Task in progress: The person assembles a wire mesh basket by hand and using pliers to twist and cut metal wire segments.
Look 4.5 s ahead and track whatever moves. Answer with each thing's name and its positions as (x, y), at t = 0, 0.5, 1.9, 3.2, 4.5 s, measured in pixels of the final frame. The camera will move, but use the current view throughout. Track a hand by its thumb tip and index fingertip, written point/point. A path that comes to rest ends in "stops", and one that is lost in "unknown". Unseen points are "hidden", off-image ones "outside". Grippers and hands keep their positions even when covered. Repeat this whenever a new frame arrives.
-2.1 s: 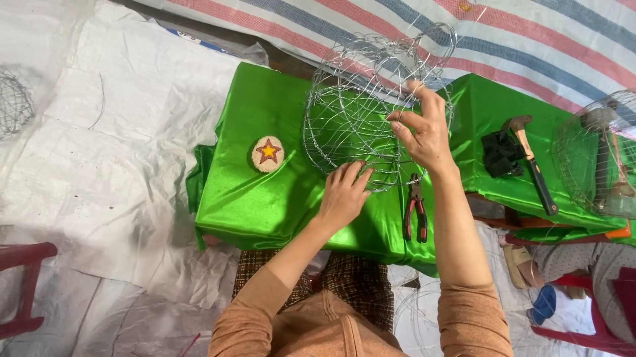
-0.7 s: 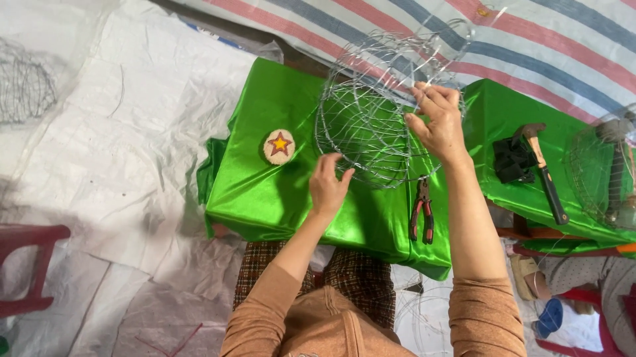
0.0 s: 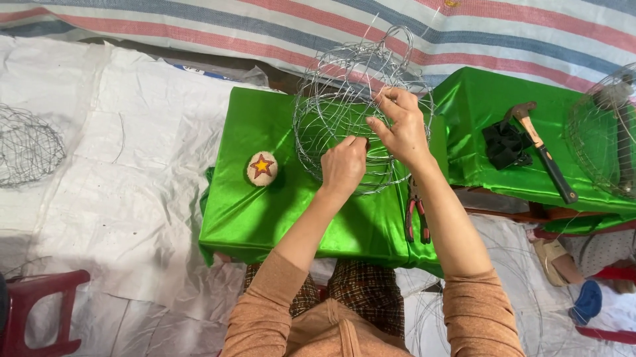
left hand: (362, 146)/(364, 150) (356, 149)/(362, 153) (358, 150)/(362, 144) (304, 174)/(304, 166) (349, 190)/(351, 184)
right hand: (367, 119)/(373, 96) (367, 115)/(374, 97) (374, 109)/(380, 102) (353, 178)/(370, 163) (391, 159)/(402, 151)

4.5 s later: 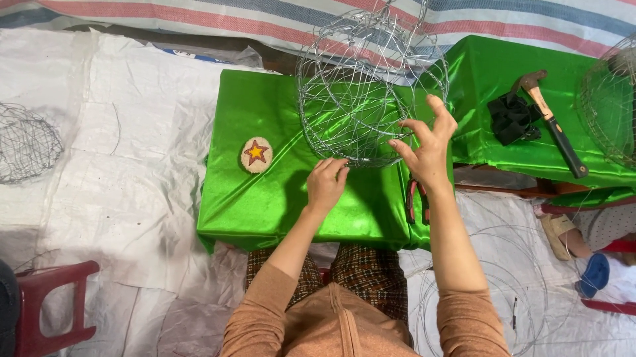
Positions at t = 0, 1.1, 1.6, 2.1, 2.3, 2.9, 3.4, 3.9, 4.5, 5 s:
silver wire mesh basket: (370, 87) (370, 80) (376, 69) (374, 72) stops
left hand: (347, 170)/(349, 164) (340, 122)/(321, 94) (336, 96)/(319, 71) (337, 113)/(324, 100) (356, 157)/(352, 140) (353, 156)/(353, 143) (358, 157)/(354, 150) (361, 151)/(359, 142) (356, 148)/(355, 147) (355, 148)/(357, 145)
right hand: (388, 135)/(401, 126) (422, 88)/(423, 91) (427, 131)/(428, 125) (376, 140)/(380, 140) (377, 137)/(381, 140) (375, 145)/(378, 147) stops

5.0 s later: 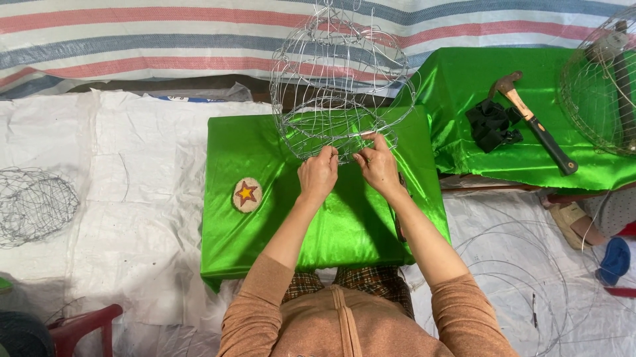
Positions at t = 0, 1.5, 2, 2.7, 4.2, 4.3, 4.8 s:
silver wire mesh basket: (341, 85) (348, 68) (354, 65) (347, 116) (344, 127) stops
left hand: (334, 159)/(336, 155) (345, 131)/(343, 118) (340, 133)/(340, 119) (336, 195)/(334, 191) (332, 203)/(329, 201) (332, 205)/(330, 197) (339, 204)/(336, 201)
right hand: (352, 155)/(358, 158) (362, 114)/(367, 122) (360, 117)/(363, 122) (375, 166)/(372, 162) (335, 209)/(336, 199) (333, 211)/(334, 199) (339, 214)/(338, 204)

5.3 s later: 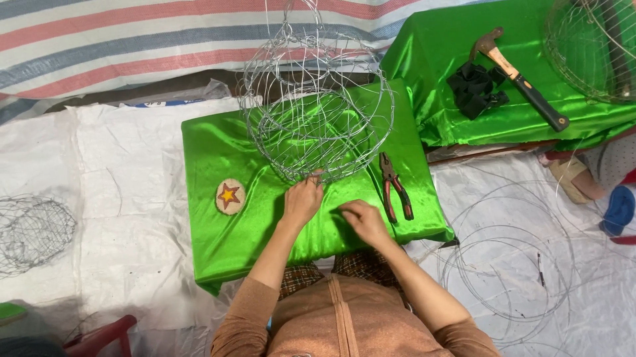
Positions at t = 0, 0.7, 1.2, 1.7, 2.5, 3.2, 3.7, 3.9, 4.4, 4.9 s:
red and black pliers: (393, 185) (394, 183) (379, 226) (341, 215) (340, 216) (338, 214) stops
right hand: (345, 213)/(339, 208) (389, 210)/(397, 204) (386, 258)/(385, 254) (354, 252)/(348, 241) (355, 251)/(345, 240) (360, 245)/(343, 235) (366, 240)/(351, 233) (370, 238)/(352, 229) (369, 237)/(351, 228) (364, 236)/(349, 231)

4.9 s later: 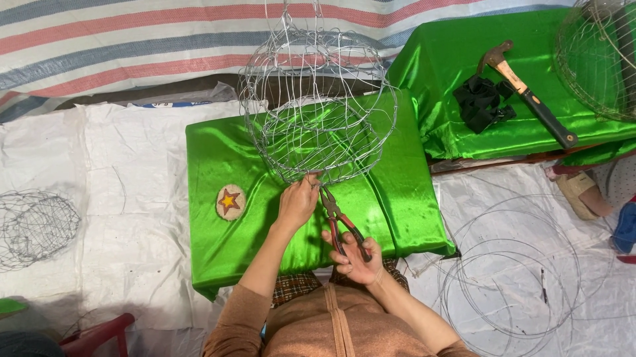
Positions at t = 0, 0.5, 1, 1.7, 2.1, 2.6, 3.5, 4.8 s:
silver wire mesh basket: (317, 105) (317, 108) (324, 112) (320, 116) (323, 118) (322, 119) (325, 126) (320, 123)
red and black pliers: (339, 220) (334, 223) (328, 234) (378, 204) stops
left hand: (316, 190)/(316, 182) (316, 192)/(315, 185) (327, 197)/(326, 193) (321, 199)/(322, 198) (323, 199)/(325, 198) (325, 201)/(326, 200) (331, 208)/(329, 206) (331, 209)/(334, 200)
right hand: (365, 247)/(350, 241) (349, 249)/(338, 240) (331, 258)/(319, 252) (374, 231)/(384, 224) (357, 176)/(352, 172) (335, 163)/(337, 161) (325, 163)/(328, 164) (365, 192)/(365, 190)

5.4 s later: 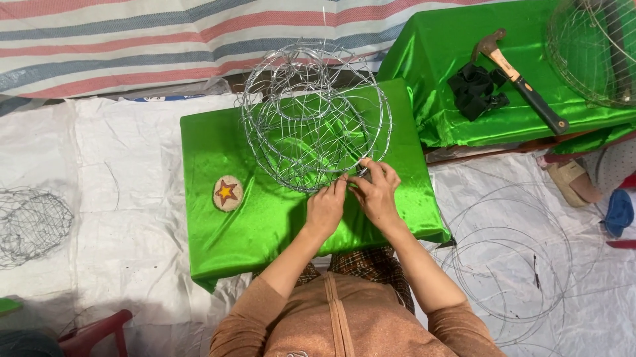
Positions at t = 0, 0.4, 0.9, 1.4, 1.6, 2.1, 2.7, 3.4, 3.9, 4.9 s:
silver wire mesh basket: (315, 116) (314, 109) (311, 111) (313, 113) (312, 113) (310, 110) (311, 115) (313, 107) (309, 108) (308, 105)
left hand: (339, 191)/(345, 177) (333, 175)/(341, 157) (332, 181)/(344, 172) (332, 194)/(338, 183) (335, 193)/(339, 182) (325, 193)/(326, 188) (341, 192)/(332, 185) (335, 189)/(339, 173) (338, 196)/(341, 176) (312, 195)/(311, 193)
right hand: (349, 185)/(351, 180) (363, 182)/(364, 175) (329, 189)/(334, 184) (337, 188)/(340, 187) (338, 190)/(341, 189) (356, 186)/(357, 180) (346, 179)/(347, 181) (368, 197)/(365, 193) (350, 169)/(345, 171) (368, 204)/(381, 199)

